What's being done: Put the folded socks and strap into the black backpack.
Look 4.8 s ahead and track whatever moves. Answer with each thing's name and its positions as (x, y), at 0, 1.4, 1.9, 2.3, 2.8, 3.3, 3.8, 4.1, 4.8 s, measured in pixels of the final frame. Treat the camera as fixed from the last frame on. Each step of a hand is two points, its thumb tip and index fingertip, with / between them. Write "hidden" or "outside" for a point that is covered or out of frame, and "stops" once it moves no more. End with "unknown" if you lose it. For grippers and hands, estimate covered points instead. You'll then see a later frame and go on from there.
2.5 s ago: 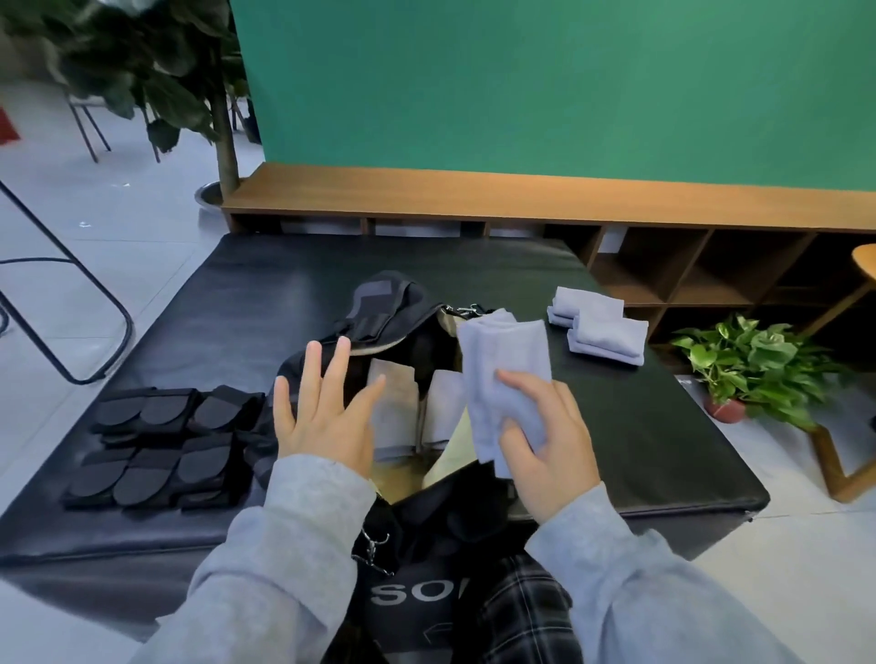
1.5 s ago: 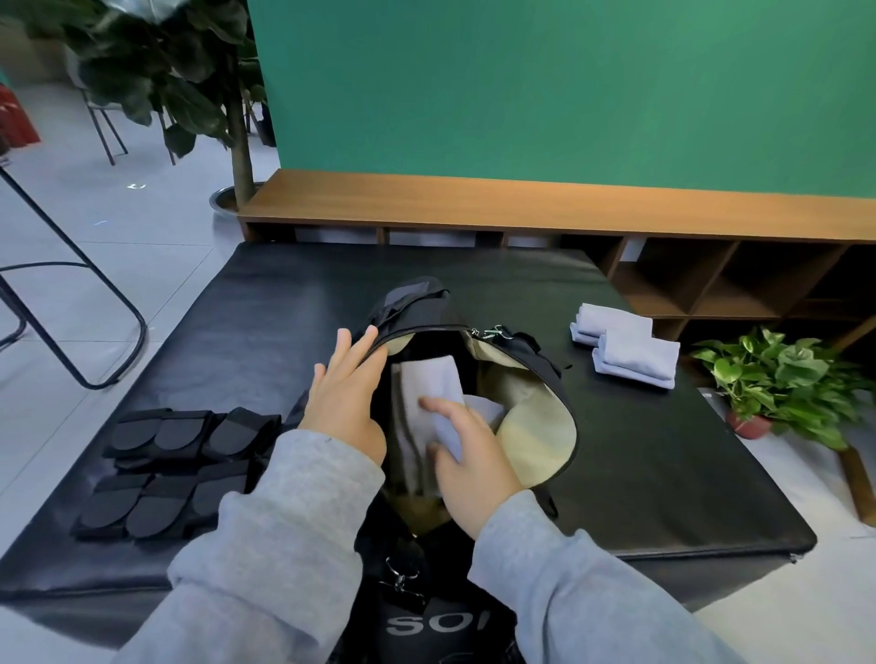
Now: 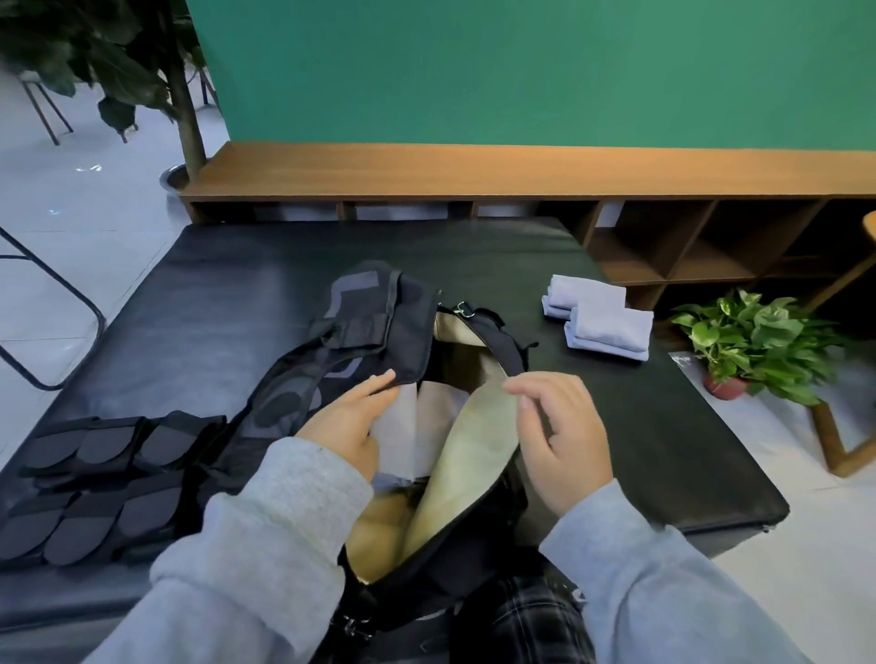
folded light gray socks: (609, 330) (606, 333) (608, 343) (607, 345) (601, 345) (591, 373) (562, 440) (563, 448) (566, 463)
left hand: (354, 417)/(396, 362) (384, 433)/(424, 386) (385, 432)/(418, 384) (388, 432)/(418, 381) (377, 435)/(421, 382) (384, 426)/(406, 373) (385, 426)/(398, 379) (385, 424)/(407, 381) (377, 421)/(400, 379)
right hand: (527, 393)/(502, 385) (582, 365)/(597, 338) (597, 362)/(595, 347) (599, 371)/(600, 346) (593, 367)/(594, 355) (580, 397)/(581, 392) (546, 471)/(553, 440) (537, 472)/(563, 421) (550, 485)/(556, 453)

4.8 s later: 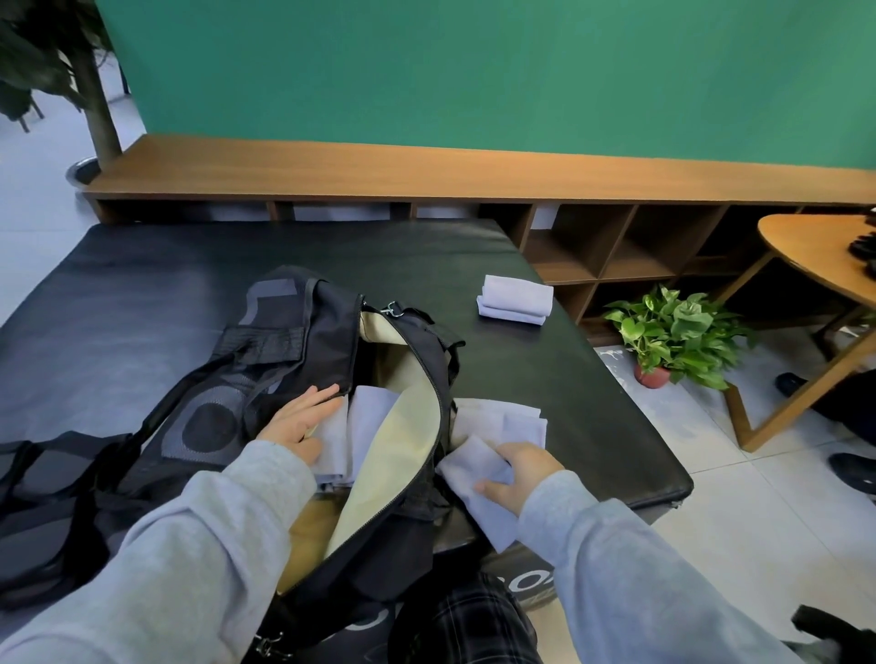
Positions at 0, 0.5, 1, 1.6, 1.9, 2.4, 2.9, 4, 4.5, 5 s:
black backpack: (308, 438) (308, 438) (308, 438) (308, 438) (308, 438) (308, 438) (295, 447) (290, 451) (307, 443) (304, 440)
folded light gray socks: (493, 459) (479, 423) (478, 426) (487, 408) (480, 413) (484, 440) (441, 423) (354, 427) (346, 414) (349, 410)
left hand: (304, 429)/(330, 385) (303, 430)/(324, 388) (313, 432)/(330, 382) (309, 434)/(329, 381) (311, 435)/(333, 384) (298, 433)/(334, 382) (293, 419)/(309, 369) (337, 428)/(348, 377) (305, 423)/(304, 392) (345, 424)/(333, 428)
right hand: (480, 482)/(487, 450) (490, 412)/(491, 397) (489, 428)/(498, 410) (506, 387)/(498, 383) (487, 416)/(497, 379) (489, 458)/(517, 440) (456, 456)/(468, 415) (374, 435)/(353, 413) (437, 468)/(423, 432) (458, 404)/(445, 348)

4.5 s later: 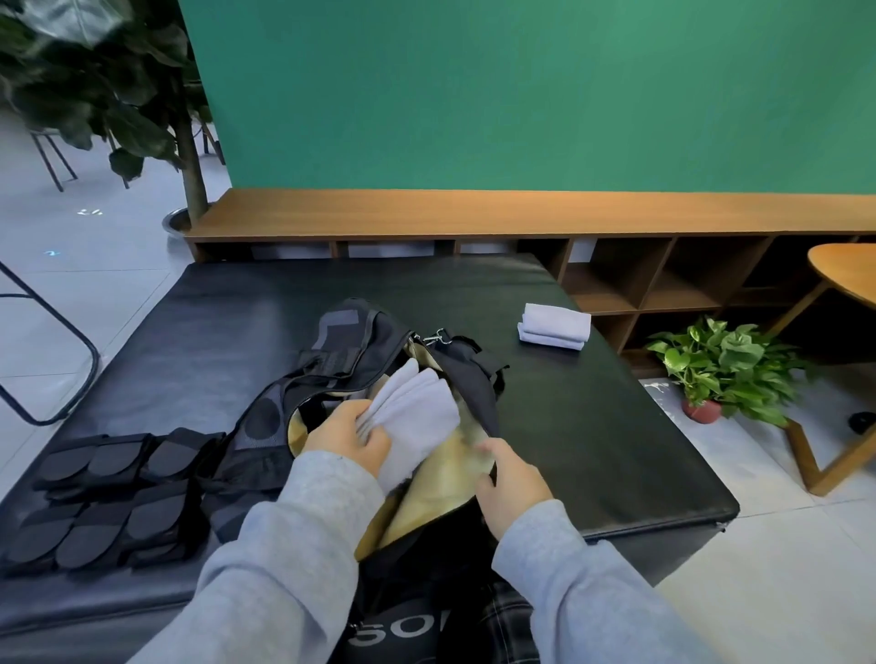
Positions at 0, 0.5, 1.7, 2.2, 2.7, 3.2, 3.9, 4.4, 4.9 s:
folded light gray socks: (407, 418) (408, 416) (427, 427) stops
folded light gray socks: (554, 326) (554, 326) (554, 326) (554, 326) (554, 326) (550, 325) (546, 350) (545, 406) (546, 463)
left hand: (374, 423)/(372, 398) (404, 428)/(394, 432) (379, 396)/(369, 368) (391, 421)/(379, 404) (390, 429)/(380, 400) (388, 431)/(382, 393) (390, 430)/(383, 393) (392, 433)/(384, 403) (390, 449)/(379, 432)
right hand: (485, 470)/(472, 438) (505, 407)/(493, 361) (461, 453)/(466, 423) (540, 382)/(539, 368) (513, 374)/(542, 321) (501, 357)/(530, 329) (528, 368)/(525, 346) (530, 441)/(512, 408) (532, 513)/(515, 483)

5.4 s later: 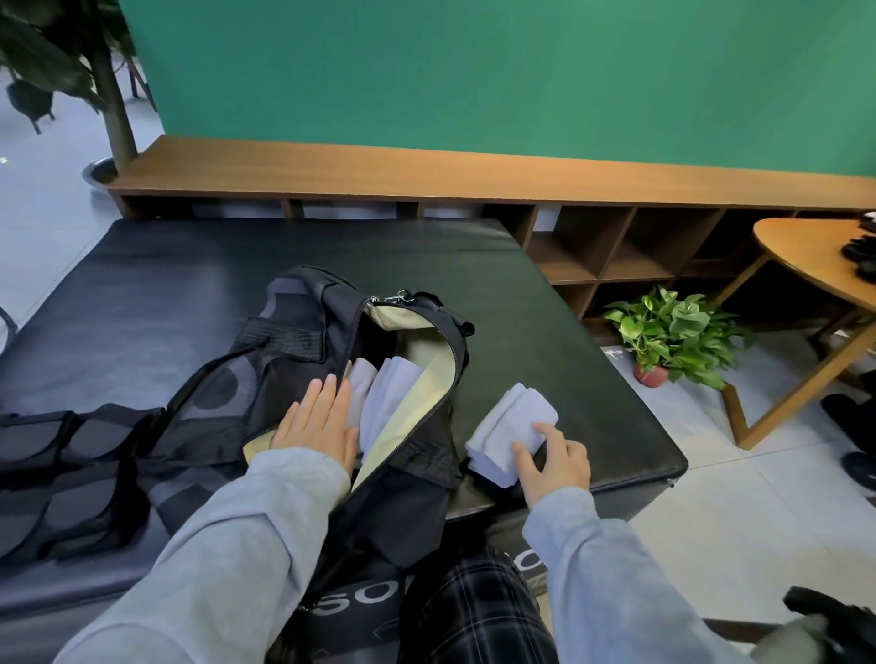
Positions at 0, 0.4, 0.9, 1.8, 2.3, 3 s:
black backpack: (326, 422) (326, 422) (326, 422) (330, 418) (339, 414) (333, 398)
folded light gray socks: (511, 434) (493, 424) (502, 405) (363, 361) (297, 350) (311, 318)
left hand: (347, 435)/(334, 418) (348, 436)/(333, 420) (348, 410)/(344, 369) (216, 290)/(249, 224) (220, 318)/(267, 245) (224, 318)/(280, 244)
right hand: (516, 445)/(532, 426) (492, 438)/(495, 400) (504, 425)/(495, 371) (373, 371)/(361, 325) (302, 355)/(302, 314) (309, 323)/(318, 313)

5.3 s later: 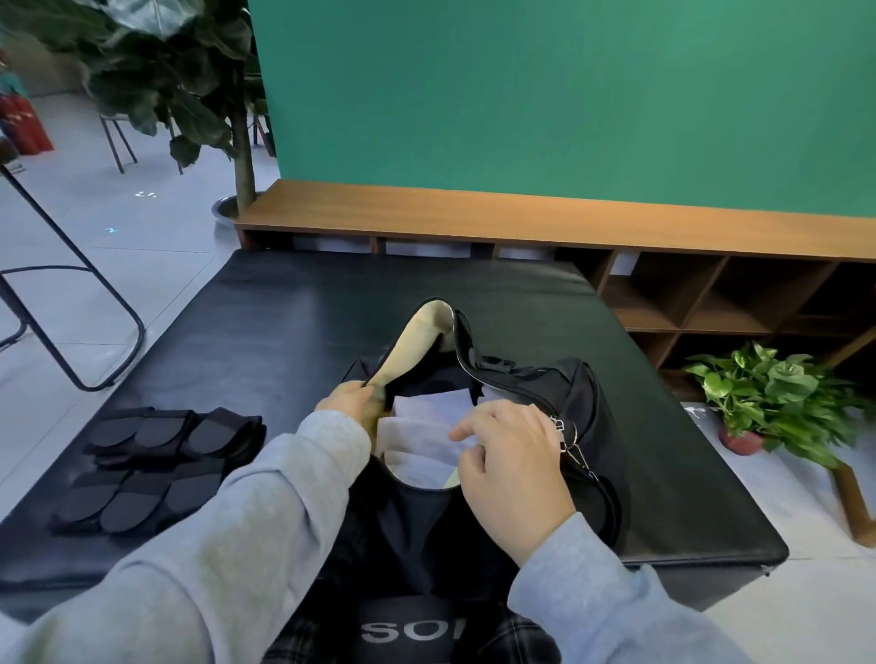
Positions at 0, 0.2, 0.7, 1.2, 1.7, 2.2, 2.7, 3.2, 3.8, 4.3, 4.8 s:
folded light gray socks: (431, 418) (427, 416) (446, 427) (452, 434) stops
folded black strap: (196, 493) (196, 493) (196, 493) (196, 493) (196, 493) (196, 493) (196, 493) (196, 493) (201, 506) (232, 489) (370, 424)
left hand: (378, 400)/(378, 385) (346, 396)/(367, 344) (306, 402)/(321, 342) (315, 408)/(344, 345) (384, 464)/(392, 432) (372, 470)/(377, 439) (356, 457)/(343, 425) (308, 486)/(312, 442) (222, 502)/(209, 455) (249, 524)/(240, 478) (380, 442)/(370, 416)
right hand: (479, 443)/(451, 440) (429, 450)/(411, 433) (388, 472)/(399, 468) (398, 487)/(399, 453) (398, 483)/(395, 436) (397, 478)/(400, 439) (407, 476)/(403, 441) (401, 476)/(398, 439) (395, 474)/(394, 438) (399, 475)/(395, 439) (399, 480)/(408, 411)

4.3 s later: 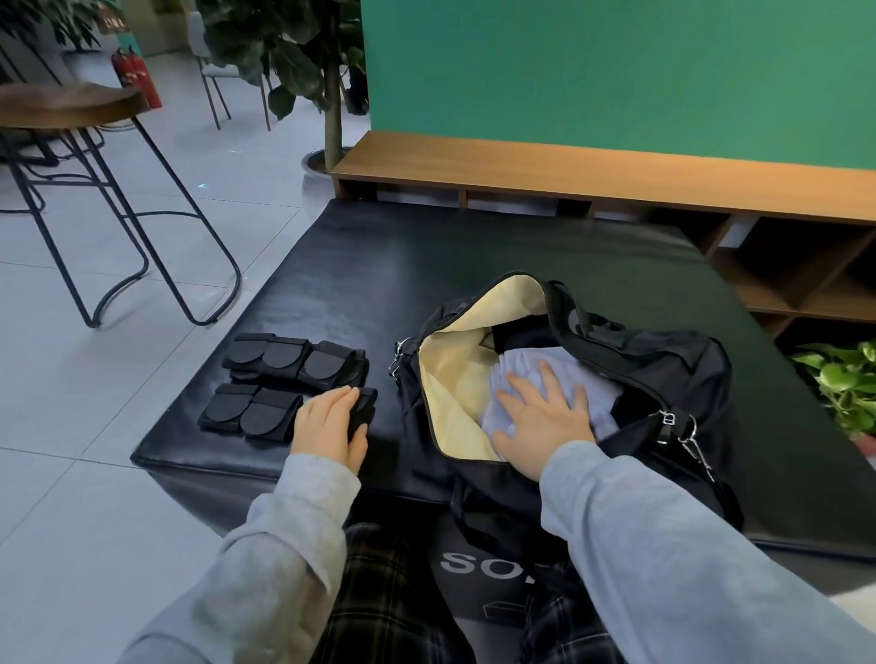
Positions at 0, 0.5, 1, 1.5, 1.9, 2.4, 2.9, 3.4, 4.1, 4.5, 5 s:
folded black strap: (348, 411) (482, 364) (483, 378) (469, 377) (468, 375) (470, 373) (470, 373) (470, 373) (470, 373) (470, 373) hidden
folded black strap: (271, 413) (271, 413) (271, 413) (271, 413) (271, 413) (271, 413) (271, 413) (271, 419) (332, 394) (410, 363) (526, 359)
folded black strap: (227, 407) (227, 407) (227, 407) (227, 407) (227, 407) (227, 407) (233, 407) (239, 407) (291, 391) (361, 366) (472, 359)
left hand: (357, 444)/(351, 403) (489, 382)/(475, 359) (490, 397)/(482, 350) (459, 413)/(462, 369) (476, 416)/(476, 392) (376, 399)/(382, 390) (272, 420)/(236, 374) (235, 400)/(231, 382) (290, 392)/(282, 364) (360, 373)/(355, 338) (457, 360)/(475, 346)
right hand: (498, 419)/(493, 385) (500, 423)/(511, 359) (500, 418)/(511, 356) (504, 421)/(504, 364) (506, 420)/(502, 365) (459, 382)/(439, 372) (310, 438)/(294, 405) (259, 447)/(270, 397) (317, 403)/(320, 387) (405, 366)/(406, 349) (543, 362)/(535, 342)

